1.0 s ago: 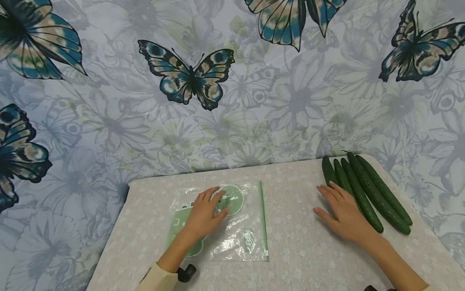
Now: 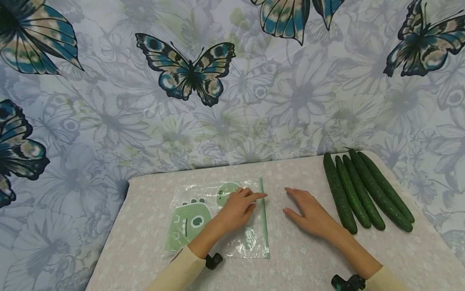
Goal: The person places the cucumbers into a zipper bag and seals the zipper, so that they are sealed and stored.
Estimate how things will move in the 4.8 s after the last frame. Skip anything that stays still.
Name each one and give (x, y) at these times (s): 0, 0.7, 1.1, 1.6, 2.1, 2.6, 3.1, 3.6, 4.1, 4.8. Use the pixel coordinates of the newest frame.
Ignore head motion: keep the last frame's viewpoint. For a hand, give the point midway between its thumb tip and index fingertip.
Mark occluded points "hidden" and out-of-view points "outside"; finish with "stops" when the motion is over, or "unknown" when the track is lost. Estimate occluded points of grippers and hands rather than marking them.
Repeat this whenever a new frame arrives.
left hand: (255, 200) (256, 205) (257, 209) (253, 208) (241, 202) (229, 199) (236, 198) (240, 201) stops
right hand: (279, 199) (276, 203) (260, 208) (257, 212) (257, 212) (258, 211) (257, 212) (256, 210) (279, 205) (333, 208)

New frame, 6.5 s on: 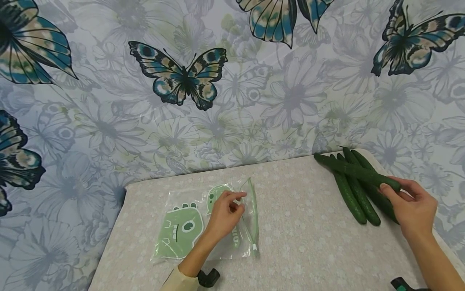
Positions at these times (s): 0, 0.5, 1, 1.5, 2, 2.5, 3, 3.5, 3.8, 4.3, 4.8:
clear zipper bag with green dinosaur print: (206, 222) (208, 222) (210, 220) (213, 219) (216, 216) (223, 212) (223, 213) (225, 216) stops
green cucumber: (358, 171) (341, 180) (318, 193) (294, 206) (268, 212) (258, 211) (244, 217) (245, 222) (245, 220) (239, 217) (233, 220)
left hand: (239, 200) (240, 198) (242, 197) (245, 197) (246, 193) (254, 189) (256, 192) (256, 197) stops
right hand: (377, 182) (370, 187) (353, 193) (326, 197) (298, 201) (285, 201) (274, 209) (277, 220) (277, 215) (269, 212) (263, 220)

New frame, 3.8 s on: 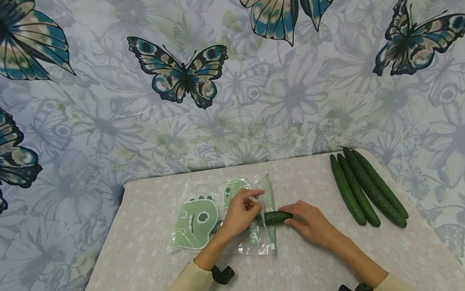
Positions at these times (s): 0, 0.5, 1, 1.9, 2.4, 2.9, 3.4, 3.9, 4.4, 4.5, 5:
green cucumber: (243, 220) (237, 217) (231, 220) (227, 222) stops
green cucumber: (345, 191) (345, 191) (345, 191) (345, 191) (345, 191) (346, 191) (347, 190) (356, 184) (345, 188) (341, 189) (325, 206)
right hand: (276, 216) (268, 212) (262, 221) (289, 217) (342, 208) (350, 212) (351, 211) (366, 198) (369, 202) (369, 204) (353, 209)

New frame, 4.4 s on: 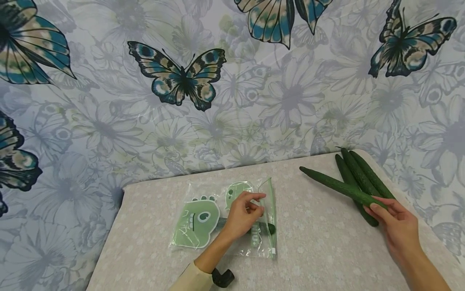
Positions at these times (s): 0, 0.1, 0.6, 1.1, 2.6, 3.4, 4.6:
green cucumber: (343, 188) (339, 189) (323, 206) (291, 210) (243, 215) (237, 213) (223, 215)
left hand: (259, 202) (258, 202) (257, 202) (257, 201) (257, 199) (258, 199) (243, 199)
right hand: (367, 202) (367, 203) (352, 209) (316, 209) (267, 216) (267, 213) (259, 218)

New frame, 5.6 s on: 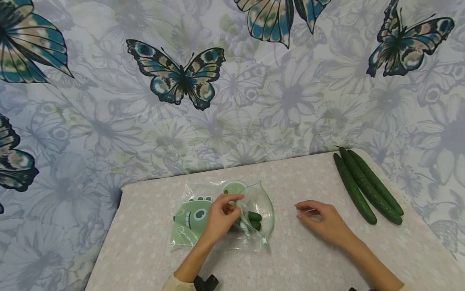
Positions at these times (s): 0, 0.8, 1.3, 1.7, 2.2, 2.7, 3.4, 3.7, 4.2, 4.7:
green cucumber: (353, 190) (353, 189) (362, 174) (352, 176) (336, 189) (311, 202) (272, 204) (261, 205) (248, 203) (235, 204)
right hand: (291, 211) (358, 209) (388, 190) (384, 193) (369, 198) (342, 201) (301, 201) (288, 202) (273, 200) (258, 203)

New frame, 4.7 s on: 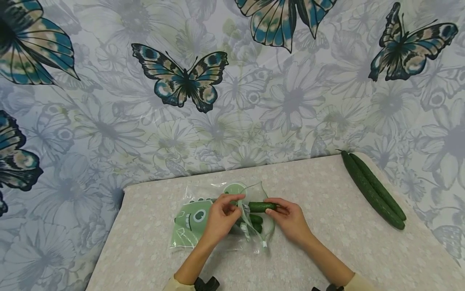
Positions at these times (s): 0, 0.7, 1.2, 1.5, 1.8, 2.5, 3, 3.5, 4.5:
green cucumber: (237, 207) (235, 207) (234, 204) (229, 203) (225, 204) stops
right hand: (259, 206) (260, 212) (258, 207) (251, 206) (247, 208) (266, 211) (329, 207) (378, 210) (383, 205)

